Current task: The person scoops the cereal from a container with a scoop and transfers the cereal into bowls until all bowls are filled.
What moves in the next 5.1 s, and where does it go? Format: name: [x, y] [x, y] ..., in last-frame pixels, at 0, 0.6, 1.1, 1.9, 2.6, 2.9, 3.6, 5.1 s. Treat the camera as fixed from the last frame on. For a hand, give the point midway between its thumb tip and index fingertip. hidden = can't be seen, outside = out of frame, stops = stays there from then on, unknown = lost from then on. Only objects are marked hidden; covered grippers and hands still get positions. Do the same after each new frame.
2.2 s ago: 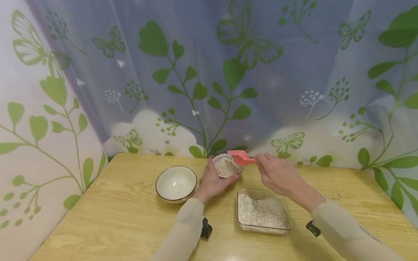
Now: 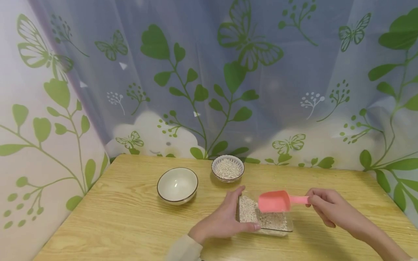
pink plastic scoop: [279, 202] [275, 212] [280, 210] [275, 212] [270, 213] [272, 211] [280, 197] [272, 172]
right hand: [301, 197] [296, 206] [287, 202] [282, 204] [279, 205] [282, 204] [291, 198] [286, 175]

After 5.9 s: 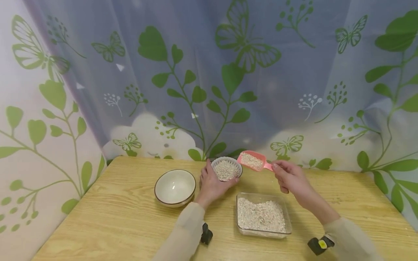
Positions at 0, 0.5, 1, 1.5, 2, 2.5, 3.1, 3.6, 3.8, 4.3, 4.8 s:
pink plastic scoop: [255, 162] [243, 160] [238, 161] [236, 159] [241, 160] [254, 165] [267, 181] [274, 206] [276, 208] stops
white bowl with dark rim: [175, 188] [175, 188] [175, 188] [175, 188] [175, 188] [175, 188] [175, 188] [176, 187] [177, 187] [187, 192] [199, 201]
left hand: [221, 166] [224, 166] [224, 166] [224, 165] [224, 164] [211, 175] [191, 185] [192, 186] [193, 186] [203, 194] [214, 201]
right hand: [267, 164] [252, 160] [245, 165] [247, 166] [248, 163] [265, 168] [281, 181] [288, 200] [290, 203] stops

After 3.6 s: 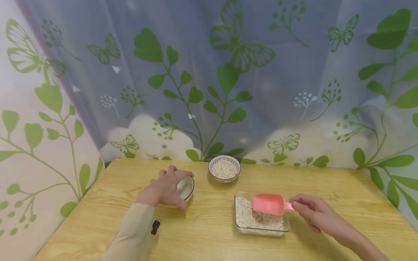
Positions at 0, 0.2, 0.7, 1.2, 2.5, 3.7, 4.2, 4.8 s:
pink plastic scoop: [272, 204] [274, 206] [275, 207] [274, 209] [275, 202] [282, 206] [284, 206] [275, 215]
white bowl with dark rim: [174, 188] [175, 187] [185, 192] [197, 201] stops
left hand: [190, 187] [191, 186] [201, 194] [212, 201] [237, 192] [250, 201] stops

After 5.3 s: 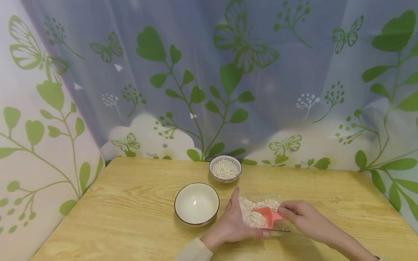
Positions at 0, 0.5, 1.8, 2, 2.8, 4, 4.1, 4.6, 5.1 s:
pink plastic scoop: [267, 216] [263, 217] [270, 205] [274, 199] [274, 193] [255, 181] [251, 181] [231, 182] [218, 189]
right hand: [275, 210] [269, 211] [284, 204] [288, 202] [289, 195] [271, 182] [268, 182] [248, 182] [234, 188]

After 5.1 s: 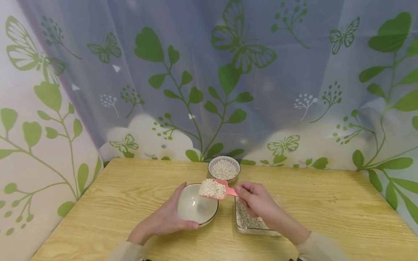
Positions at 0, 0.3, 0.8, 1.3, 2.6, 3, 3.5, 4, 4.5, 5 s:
pink plastic scoop: [217, 189] [212, 194] [206, 195] [205, 194] [235, 189] [252, 189] [270, 196] [280, 203] stops
left hand: [193, 198] [194, 198] [193, 198] [193, 197] [201, 196] [207, 195] [222, 195] [246, 200] [260, 201] [252, 202]
right hand: [233, 188] [225, 191] [220, 200] [223, 197] [250, 188] [267, 186] [282, 194] [286, 199] stops

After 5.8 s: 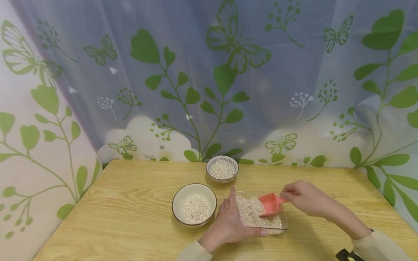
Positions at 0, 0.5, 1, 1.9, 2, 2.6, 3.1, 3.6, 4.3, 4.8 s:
pink plastic scoop: [271, 204] [261, 206] [256, 210] [261, 208] [263, 206] [269, 196] [271, 193] [271, 190] [269, 184] [265, 182]
left hand: [246, 203] [247, 203] [247, 203] [247, 202] [247, 202] [247, 201] [248, 201] [246, 195] [225, 185] [201, 186]
right hand: [276, 194] [268, 197] [263, 201] [275, 201] [277, 201] [283, 195] [285, 192] [285, 190] [285, 186] [281, 184]

